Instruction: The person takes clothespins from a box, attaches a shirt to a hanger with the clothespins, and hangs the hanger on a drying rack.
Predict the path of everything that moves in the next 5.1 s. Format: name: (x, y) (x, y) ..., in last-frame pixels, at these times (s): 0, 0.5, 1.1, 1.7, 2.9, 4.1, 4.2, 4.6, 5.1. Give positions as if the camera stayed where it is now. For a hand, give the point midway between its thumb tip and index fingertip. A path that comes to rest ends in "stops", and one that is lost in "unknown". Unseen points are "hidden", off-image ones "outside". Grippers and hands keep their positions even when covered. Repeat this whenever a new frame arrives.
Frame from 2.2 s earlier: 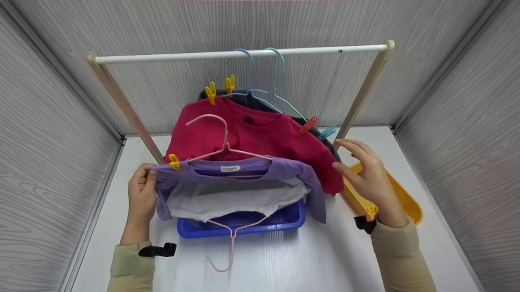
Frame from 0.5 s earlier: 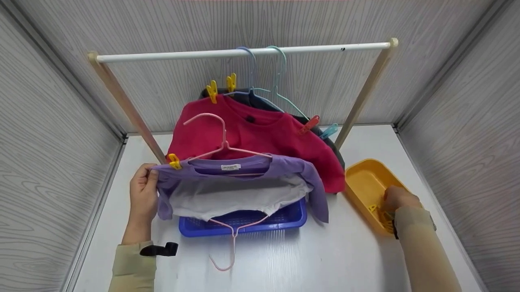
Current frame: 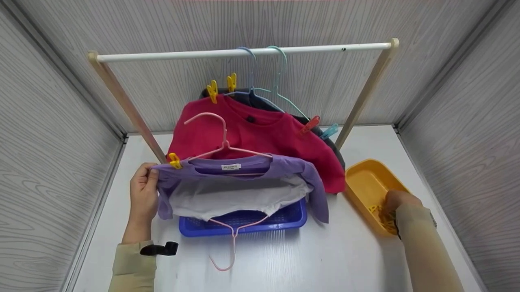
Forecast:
pink hanger: (225, 146) (226, 146) (227, 151) (226, 150) (227, 151) (229, 157) (228, 157) stops
yellow clothespin: hidden hidden (377, 183) (374, 178) (321, 176) (291, 170) (290, 170) (290, 169) (291, 173)

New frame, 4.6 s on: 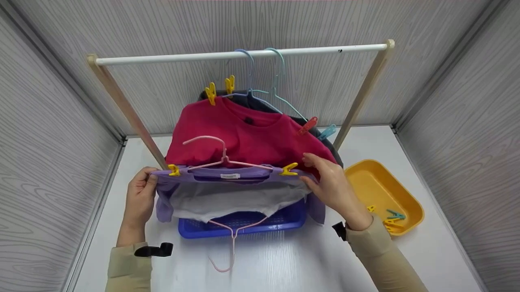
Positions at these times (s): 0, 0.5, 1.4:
purple shirt: (236, 178) (236, 182) (239, 163)
pink hanger: (225, 160) (226, 163) (228, 143)
yellow clothespin: (174, 170) (175, 172) (176, 152)
yellow clothespin: (289, 170) (290, 174) (301, 153)
left hand: (157, 170) (158, 171) (155, 154)
right hand: (297, 165) (298, 174) (311, 153)

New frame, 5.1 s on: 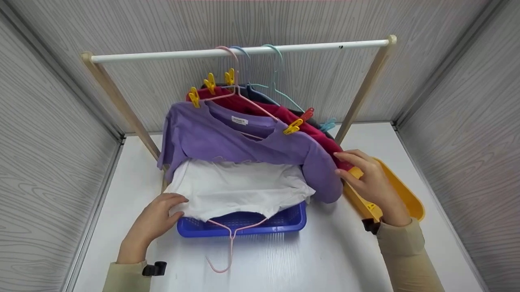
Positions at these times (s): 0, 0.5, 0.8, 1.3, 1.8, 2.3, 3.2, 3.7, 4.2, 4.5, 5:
pink hanger: (232, 233) (232, 232) (228, 218) (227, 194) (224, 177) (225, 157) (224, 152) (225, 148) (228, 148) stops
left hand: (182, 202) (176, 202) (175, 200) (173, 192) (168, 183) (165, 176) stops
right hand: (332, 160) (344, 160) (351, 159) (361, 162) (368, 167) (376, 174) (373, 184) (365, 197) (366, 204) stops

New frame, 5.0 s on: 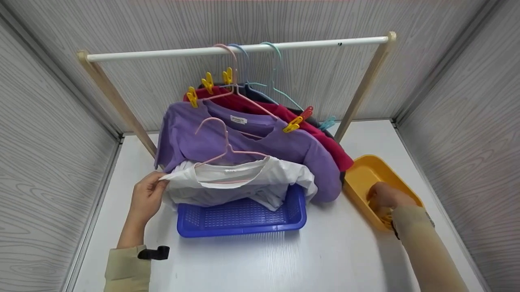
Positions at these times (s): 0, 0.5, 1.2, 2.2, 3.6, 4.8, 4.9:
white shirt: (238, 185) (238, 187) (238, 187) (237, 187) (234, 186) (248, 182) (248, 182)
pink hanger: (230, 150) (232, 152) (238, 154) (242, 165) (239, 153) (247, 159) (247, 159)
yellow clothespin: (372, 200) (372, 185) (372, 175) (346, 177) (252, 187) (194, 173) (194, 173)
right hand: (367, 201) (366, 184) (361, 168) (343, 172) (247, 181) (188, 168) (187, 169)

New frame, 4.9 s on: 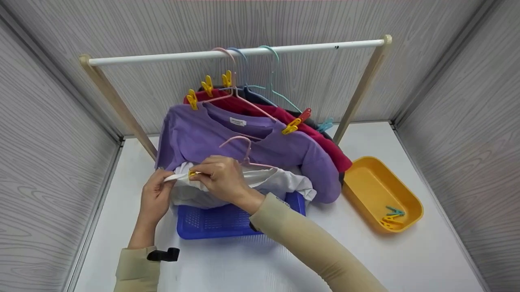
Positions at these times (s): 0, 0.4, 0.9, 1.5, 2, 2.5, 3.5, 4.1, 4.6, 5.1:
white shirt: (248, 183) (248, 183) (248, 183) (237, 188) stops
yellow clothespin: (194, 174) (191, 178) (189, 176) (188, 175) (187, 175) (185, 175) (180, 175) stops
light blue clothespin: (395, 213) (395, 213) (395, 213) (395, 213) (395, 213) (395, 213) (395, 213) (395, 213) (395, 213) (378, 206)
right hand: (187, 170) (186, 173) (185, 175) (196, 186) (227, 183) (278, 172) (366, 150) (383, 178) (381, 191) (372, 194)

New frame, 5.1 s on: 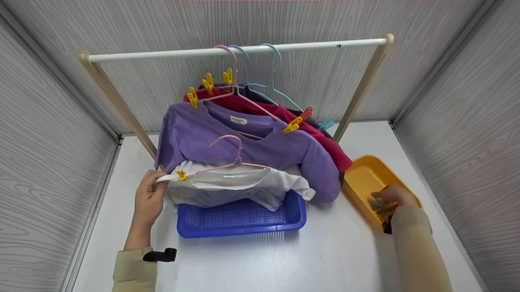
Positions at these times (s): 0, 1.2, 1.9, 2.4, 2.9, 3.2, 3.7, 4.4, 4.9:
pink hanger: (238, 161) (239, 162) (239, 162) (239, 162) (236, 162) (226, 160) (225, 161) stops
yellow clothespin: (181, 175) (182, 176) (181, 176) (181, 176) (178, 176) (172, 175) stops
light blue clothespin: (379, 205) (378, 206) (376, 180) (370, 172) (360, 169) (344, 171) (316, 169) (291, 170) (286, 172)
right hand: (371, 193) (370, 200) (369, 171) (366, 165) (358, 165) (345, 167) (317, 165) (291, 166) (285, 169)

